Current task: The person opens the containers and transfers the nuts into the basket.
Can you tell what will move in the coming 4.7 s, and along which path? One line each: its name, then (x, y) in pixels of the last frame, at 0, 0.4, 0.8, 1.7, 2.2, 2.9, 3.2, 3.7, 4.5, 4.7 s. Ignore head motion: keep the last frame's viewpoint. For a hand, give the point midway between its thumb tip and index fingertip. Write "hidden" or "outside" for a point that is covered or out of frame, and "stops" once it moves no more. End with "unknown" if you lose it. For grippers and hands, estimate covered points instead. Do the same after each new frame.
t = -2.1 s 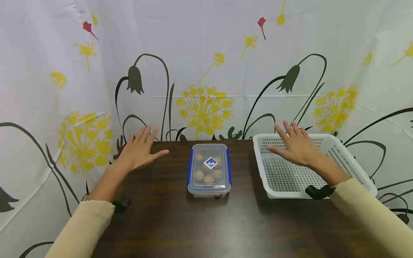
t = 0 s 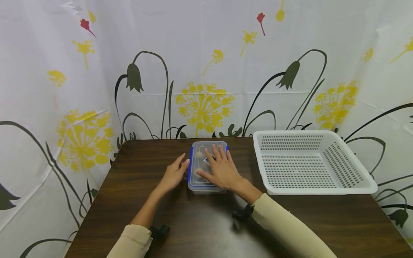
left hand: (180, 156) (183, 157) (184, 157) (181, 160) (181, 160) (181, 162) (180, 155) (195, 154) unknown

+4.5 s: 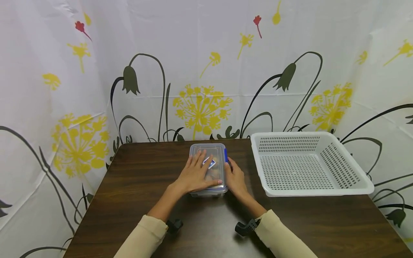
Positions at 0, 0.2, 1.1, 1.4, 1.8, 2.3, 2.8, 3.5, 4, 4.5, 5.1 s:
clear plastic lid with blue rim: (208, 167) (208, 167) (208, 167) (208, 167) (208, 167) (208, 167) (207, 168) (207, 168) (207, 167) (207, 165) (206, 156)
right hand: (219, 159) (219, 159) (222, 163) (223, 164) (221, 156) (215, 151) (214, 152) (212, 153) (212, 152) (213, 149) (213, 140)

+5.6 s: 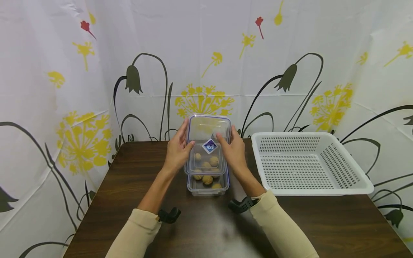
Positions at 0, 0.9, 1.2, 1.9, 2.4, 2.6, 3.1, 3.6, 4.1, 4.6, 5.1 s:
clear plastic lid with blue rim: (208, 145) (212, 135) (213, 134) (211, 134) (212, 135) (210, 136) (200, 141) (184, 149) (167, 157) (151, 165) (148, 174)
left hand: (183, 131) (191, 130) (191, 124) (186, 125) (188, 127) (187, 130) (175, 133) (165, 141) (147, 150) (131, 160) (131, 170)
right hand: (217, 128) (225, 125) (222, 119) (223, 124) (225, 125) (223, 128) (208, 135) (191, 143) (173, 152) (155, 164) (153, 172)

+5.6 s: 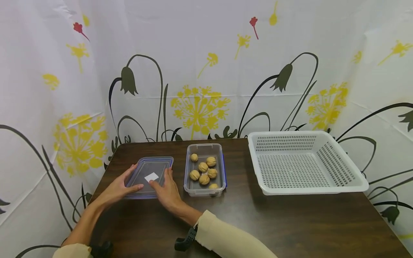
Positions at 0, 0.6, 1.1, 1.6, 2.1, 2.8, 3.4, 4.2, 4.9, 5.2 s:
walnut: (214, 186) (214, 186) (214, 186) (214, 186) (214, 186) (214, 186) (213, 187) (211, 186) (214, 173) (224, 165)
left hand: (134, 174) (138, 174) (134, 169) (139, 165) (161, 168) (183, 172) stops
right hand: (153, 173) (154, 173) (150, 172) (160, 160) (185, 163) (207, 179) (206, 185) (204, 185) (207, 173) (216, 165)

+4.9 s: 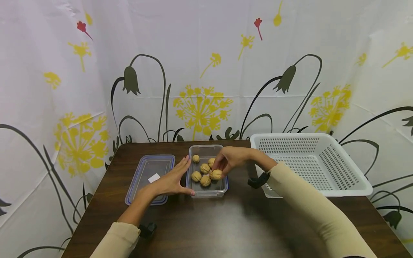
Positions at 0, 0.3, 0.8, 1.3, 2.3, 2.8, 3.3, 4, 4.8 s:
walnut: (217, 175) (227, 166) (247, 150) (265, 150) (271, 160) stops
right hand: (209, 174) (218, 166) (239, 152) (257, 151) (264, 161) (264, 161) (266, 153) (259, 146) (228, 154)

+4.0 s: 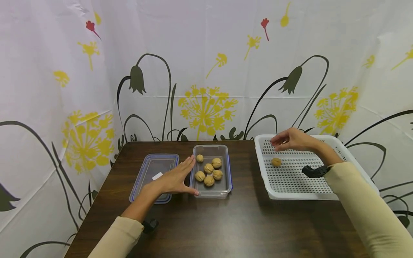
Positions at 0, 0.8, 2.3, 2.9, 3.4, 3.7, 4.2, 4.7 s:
walnut: (217, 174) (217, 174) (217, 174) (217, 175) (217, 175) (215, 175) (216, 171) (221, 165)
right hand: (263, 146) (232, 154) (209, 171) (209, 173) (208, 174) (207, 174) (208, 170) (213, 164)

